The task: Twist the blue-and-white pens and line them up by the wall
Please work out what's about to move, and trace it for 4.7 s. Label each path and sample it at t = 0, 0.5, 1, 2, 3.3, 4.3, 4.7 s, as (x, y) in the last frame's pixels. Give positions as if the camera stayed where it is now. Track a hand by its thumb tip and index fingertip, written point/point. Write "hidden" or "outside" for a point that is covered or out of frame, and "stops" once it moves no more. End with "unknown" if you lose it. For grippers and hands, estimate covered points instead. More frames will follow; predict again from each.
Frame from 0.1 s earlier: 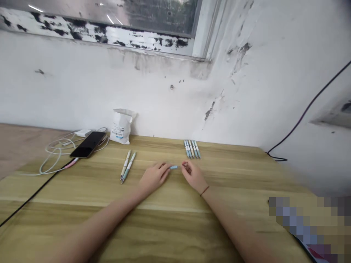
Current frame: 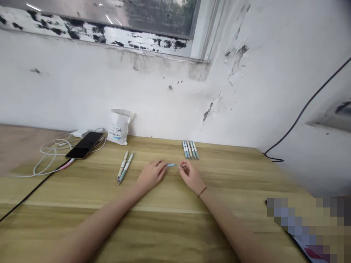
right hand: (181, 168)/(180, 166) (180, 169)/(179, 167) (178, 170)/(177, 168) (176, 171)/(174, 170) stops

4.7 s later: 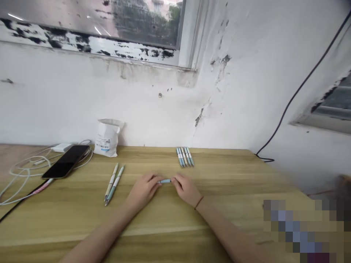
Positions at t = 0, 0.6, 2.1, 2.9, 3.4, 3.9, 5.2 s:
blue-and-white pen: (157, 182) (162, 176) (193, 154) stops
teal-and-white pen: (116, 184) (116, 184) (116, 184) (116, 184) (121, 183) (162, 168) (159, 178)
left hand: (160, 183)/(165, 179) (156, 177)/(159, 175) (185, 171)/(185, 162) (165, 173)/(168, 166) (125, 177)/(125, 173) (159, 167)/(160, 156) (161, 180)/(164, 178)
right hand: (173, 180)/(171, 183) (180, 175)/(177, 179) (198, 162)/(198, 167) (198, 164)/(198, 164) (199, 165)/(198, 162) (169, 182)/(168, 182) (178, 178)/(173, 178)

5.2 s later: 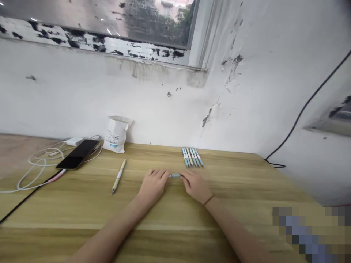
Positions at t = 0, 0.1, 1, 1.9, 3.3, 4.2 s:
teal-and-white pen: (165, 175) (165, 175) (164, 179) (162, 182) (160, 183) (162, 178)
left hand: (166, 178)/(170, 177) (165, 177)/(170, 175) (168, 181)/(174, 175) (172, 183)/(175, 176) (168, 184)/(176, 175) (168, 179)/(172, 174)

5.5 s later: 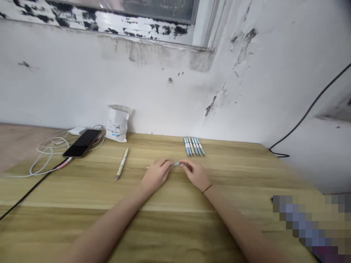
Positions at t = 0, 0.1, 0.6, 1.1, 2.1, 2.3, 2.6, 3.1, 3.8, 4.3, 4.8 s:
teal-and-white pen: (165, 165) (165, 165) (164, 164) (165, 164) (167, 164) (172, 158) (173, 158) (213, 147) (203, 146) stops
cream-and-white pen: (122, 164) (122, 164) (122, 164) (122, 164) (122, 164) (122, 164) (122, 164) (122, 164) (122, 164) (122, 161) (168, 152)
left hand: (170, 167)/(176, 163) (170, 167)/(176, 163) (169, 166)/(176, 164) (170, 166)/(176, 164) (171, 166)/(174, 161) (163, 159)/(164, 155) (160, 158)/(163, 157) (177, 163)/(177, 152) (195, 158)/(194, 148) (128, 156)/(126, 151) (166, 151)/(167, 150)
right hand: (182, 165)/(179, 163) (182, 165)/(180, 165) (182, 165)/(181, 168) (182, 165)/(181, 166) (183, 165)/(181, 166) (190, 160)/(187, 160) (191, 161)/(187, 162) (220, 153)/(217, 156) (208, 153)/(208, 155) (197, 155)/(195, 155) (178, 167)/(176, 167)

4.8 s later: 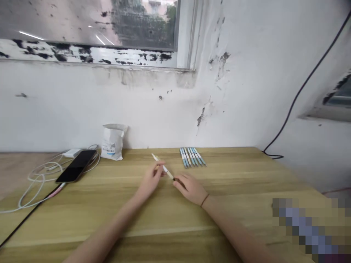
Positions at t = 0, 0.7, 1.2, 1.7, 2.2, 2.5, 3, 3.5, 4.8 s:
cream-and-white pen: (163, 167) (167, 177) (166, 180) (163, 180) (162, 181) (162, 181) (162, 181) (162, 182) (161, 176)
left hand: (162, 167)/(164, 165) (165, 178)/(171, 175) (168, 181)/(169, 181) (167, 183)/(174, 175) (170, 181)/(172, 177) (169, 181)/(172, 177) (165, 183)/(174, 177) (171, 183)/(173, 178) (162, 179)/(168, 173)
right hand: (175, 182)/(174, 182) (181, 179)/(178, 178) (184, 177)/(181, 178) (182, 178)/(179, 176) (181, 179)/(179, 175) (181, 178)/(179, 176) (180, 178)/(179, 176) (180, 179)/(179, 178) (184, 175)/(183, 173)

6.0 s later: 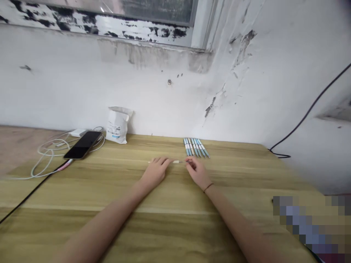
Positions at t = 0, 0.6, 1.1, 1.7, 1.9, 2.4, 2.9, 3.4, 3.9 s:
cream-and-white pen: (164, 162) (166, 163) (166, 163) (166, 163) (166, 162) (167, 163) (170, 163) (172, 161) (173, 162)
left hand: (161, 168)/(174, 161) (165, 168)/(175, 163) (164, 168)/(176, 163) (165, 167)/(176, 163) (165, 167)/(176, 162) (165, 167)/(176, 162) (169, 165)/(174, 160) (166, 163)/(170, 160) (166, 164)/(171, 161)
right hand: (186, 164)/(185, 162) (182, 166)/(181, 165) (183, 165)/(182, 168) (184, 164)/(182, 166) (184, 165)/(182, 167) (183, 166)/(182, 163) (187, 163)/(186, 169) (190, 163)/(185, 161) (190, 163)/(184, 160)

